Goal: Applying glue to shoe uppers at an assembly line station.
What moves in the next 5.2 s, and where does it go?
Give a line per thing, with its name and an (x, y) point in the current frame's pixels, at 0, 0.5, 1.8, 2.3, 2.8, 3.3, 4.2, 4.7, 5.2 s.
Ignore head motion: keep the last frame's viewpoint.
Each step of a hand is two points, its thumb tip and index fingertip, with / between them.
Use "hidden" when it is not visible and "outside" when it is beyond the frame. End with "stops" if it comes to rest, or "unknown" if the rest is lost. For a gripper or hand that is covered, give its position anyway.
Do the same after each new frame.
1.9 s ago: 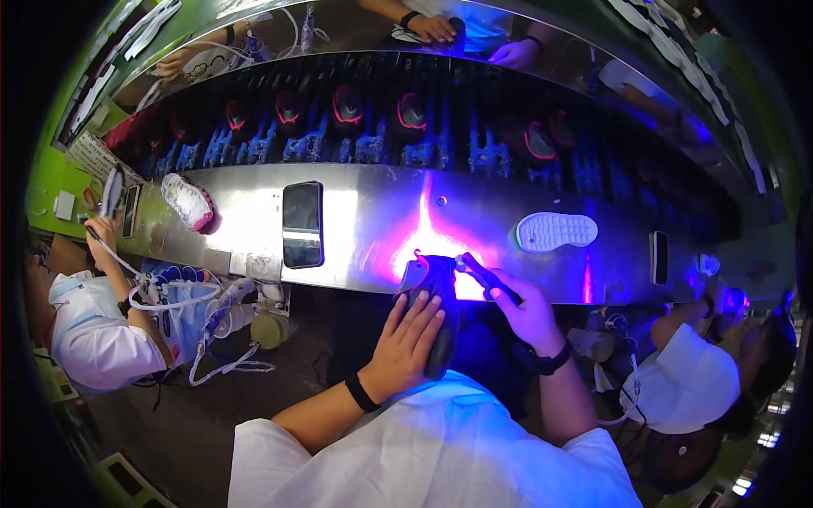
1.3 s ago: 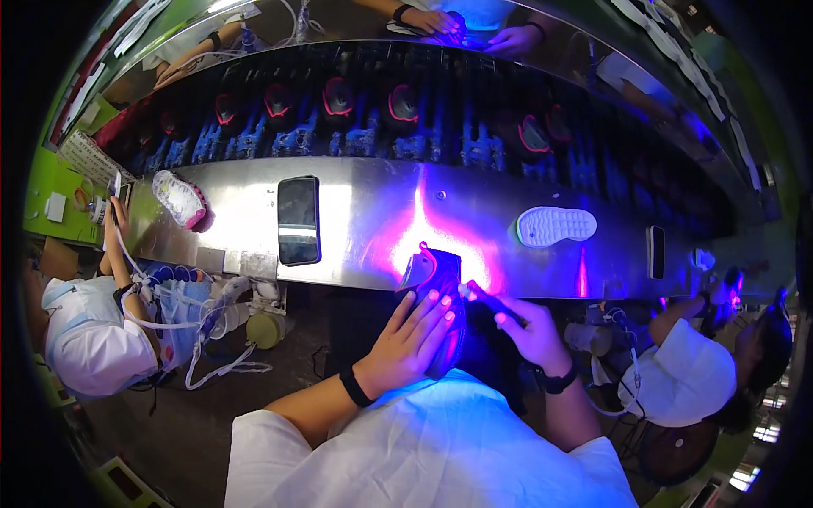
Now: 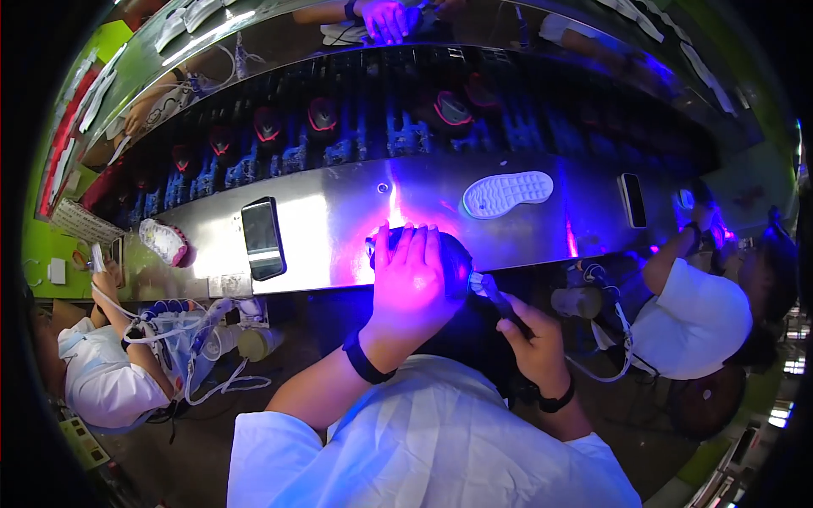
glue brush with hose: (499, 302) (472, 251) (490, 303) (496, 299) (509, 301) (498, 288) (465, 311) (478, 299) (533, 246)
black shoe upper with pink trim: (429, 258) (362, 235) (428, 290) (411, 272) (414, 273) (402, 294) (363, 309) (414, 255) (316, 104)
left hand: (455, 271)/(432, 228) (421, 261)/(394, 196) (432, 303)/(437, 276) (415, 279)/(411, 254) (420, 271)/(414, 248) (397, 268)/(421, 278) (360, 282)/(411, 297) (405, 283)/(405, 219) (327, 96)/(312, 105)
right hand: (500, 321)/(502, 290) (477, 273)/(475, 242) (496, 321)/(491, 292) (507, 318)/(495, 292) (516, 319)/(512, 292) (511, 306)/(502, 277) (461, 319)/(455, 289) (478, 312)/(478, 281) (525, 271)/(527, 245)

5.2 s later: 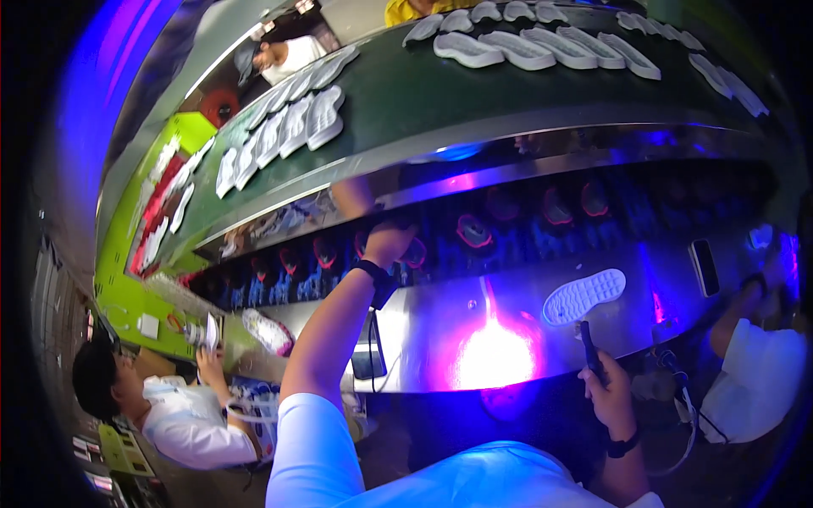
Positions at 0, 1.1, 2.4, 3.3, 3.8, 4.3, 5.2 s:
glue brush with hose: (591, 352) (620, 311) (562, 381) (511, 378) (512, 391) (528, 417) (555, 392)
black shoe upper with pink trim: (406, 244) hidden (350, 287) stops
black shoe upper with pink trim: (504, 207) (504, 207) (475, 354) (481, 402) (482, 401) (485, 396) (505, 358)
left hand: (415, 229)/(403, 235) (481, 176)/(464, 174) (488, 380)/(476, 357) (479, 435)/(470, 409) (468, 435)/(470, 410) (488, 431)/(481, 399) (522, 382)/(503, 344)
right hand: (584, 374)/(586, 351) (618, 328)/(622, 305) (556, 402)/(564, 372) (517, 389)/(516, 371) (514, 405)/(511, 386) (527, 432)/(523, 410) (556, 410)/(558, 386)

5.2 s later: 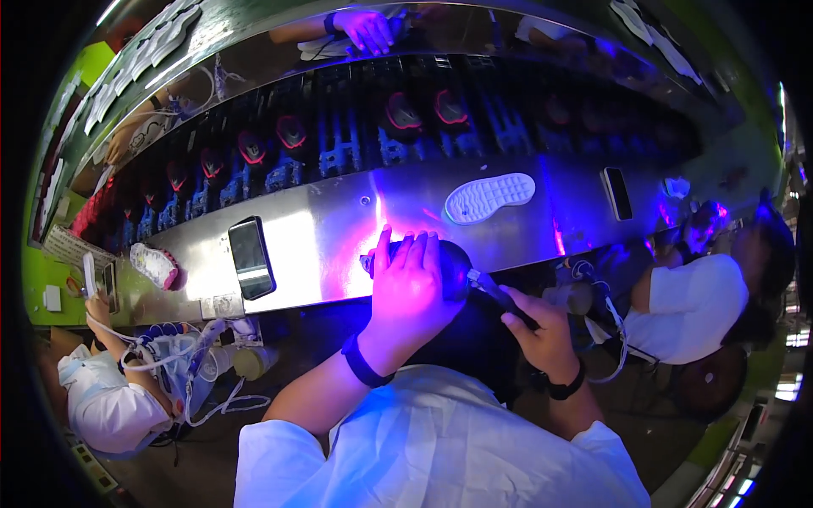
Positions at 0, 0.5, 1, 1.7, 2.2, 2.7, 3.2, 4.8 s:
glue brush with hose: (500, 297) (487, 273) (488, 264) (494, 325) (490, 318) (507, 317) (493, 301) (493, 292)
black shoe upper with pink trim: (426, 264) (409, 257) (430, 292) (434, 306) (398, 290) (421, 312) (419, 315) (383, 251)
left hand: (459, 285)/(436, 237) (407, 284)/(402, 222) (436, 339)/(435, 269) (440, 314)/(441, 295) (408, 292)/(403, 273) (403, 294)/(424, 304) (392, 304)/(438, 321) (380, 250)/(385, 224)
right hand: (503, 319)/(504, 289) (482, 293)/(483, 265) (494, 286)/(486, 253) (499, 342)/(492, 315) (499, 338)/(487, 312) (520, 334)/(512, 304) (505, 317)/(494, 289) (494, 308)/(493, 282)

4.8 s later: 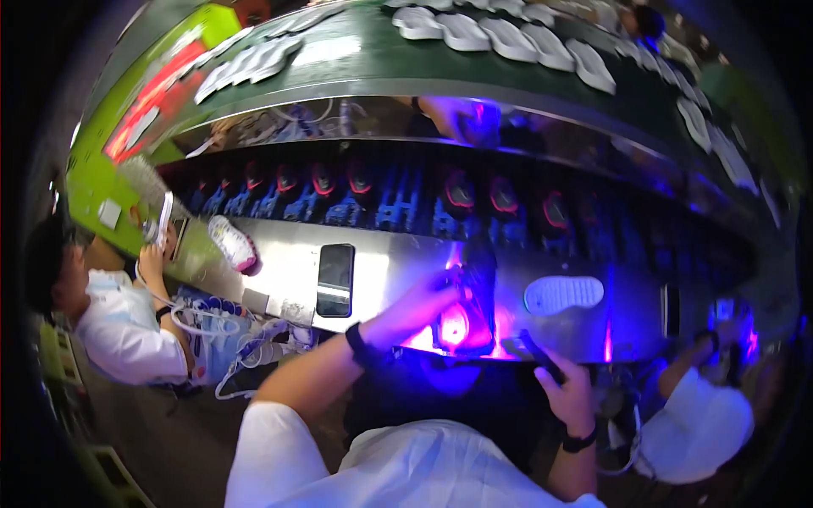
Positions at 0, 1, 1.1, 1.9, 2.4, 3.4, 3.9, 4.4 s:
glue brush with hose: (540, 357) (569, 326) (567, 327) (596, 340) (569, 344) (496, 359) (500, 382) (522, 394)
black shoe upper with pink trim: (466, 298) (384, 175) stops
black shoe upper with pink trim: (503, 194) (503, 194) (503, 194) (499, 259) (483, 335) (443, 352) (449, 348) (478, 349)
left hand: (463, 297)/(471, 278) (450, 173)/(445, 175) (447, 170)/(442, 172) (503, 267)/(495, 244) (484, 347)/(493, 311) (441, 385)/(454, 362) (451, 384)/(461, 351) (490, 369)/(492, 333)
right hand: (537, 371)/(542, 349) (559, 349)/(564, 331) (560, 349)/(565, 331) (587, 359)/(593, 340) (562, 356)/(568, 333) (495, 370)/(493, 352) (500, 397)/(498, 375) (517, 410)/(516, 387)

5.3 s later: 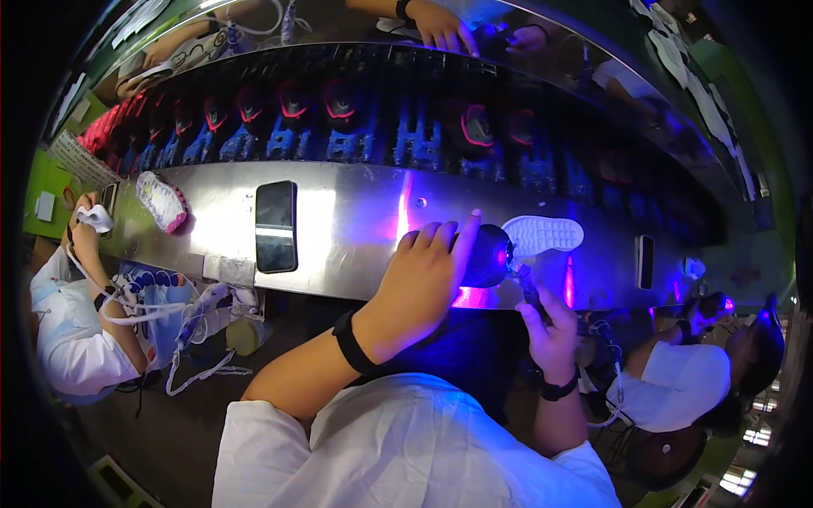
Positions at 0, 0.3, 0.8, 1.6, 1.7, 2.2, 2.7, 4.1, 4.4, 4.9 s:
glue brush with hose: (531, 292) (522, 283) (549, 314) (519, 336) (519, 345) (545, 352) (549, 347) (519, 345) (533, 308) (555, 310)
black shoe upper with pink trim: (470, 255) (455, 261) (506, 343) (478, 334) (470, 324) (492, 313) (501, 322) (452, 339) (493, 356) (338, 113)
left hand: (459, 279)/(469, 214) (429, 305)/(435, 230) (483, 384)/(498, 313) (468, 341)/(469, 312) (464, 333)/(463, 302) (482, 320)/(470, 285) (495, 323)/(478, 284) (430, 323)/(478, 357) (457, 323)/(492, 324) (354, 100)/(335, 97)
right hand: (521, 309)/(528, 283) (522, 307)/(522, 277) (548, 342)/(546, 308) (516, 357)/(511, 328) (519, 366)/(513, 338) (545, 371)/(542, 342) (550, 365)/(549, 339) (518, 356)/(522, 331) (528, 336)/(535, 309) (541, 341)/(545, 313)

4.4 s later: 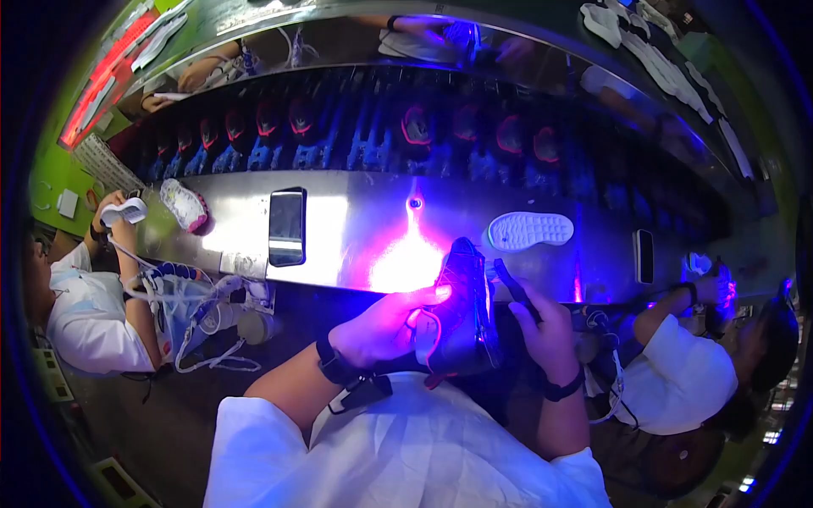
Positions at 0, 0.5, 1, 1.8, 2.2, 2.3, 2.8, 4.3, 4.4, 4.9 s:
glue brush with hose: (514, 288) (539, 294) (545, 275) (571, 279) (564, 276) (568, 269) (528, 290) (463, 315) (470, 324) (498, 341)
black shoe upper with pink trim: (457, 309) (343, 124) (334, 107) stops
black shoe upper with pink trim: (466, 122) (466, 122) (466, 122) (448, 115) (469, 211) (453, 247) (423, 266) (403, 295) (406, 294) (447, 290)
left hand: (433, 287)/(468, 295) (357, 114)/(342, 112) (419, 110)/(414, 112) (461, 99)/(452, 96) (450, 238)/(444, 207) (448, 266)/(452, 238) (429, 301)/(409, 240) (406, 331)/(418, 297) (412, 331)/(423, 295) (462, 313)/(463, 271)
right hand: (510, 315)/(516, 289) (526, 323)/(530, 297) (534, 300)/(539, 282) (563, 301)/(567, 284) (559, 295)/(564, 276) (561, 290)/(566, 269) (523, 306)/(528, 282) (465, 333)/(463, 313) (470, 339)/(468, 318) (495, 360)/(492, 336)

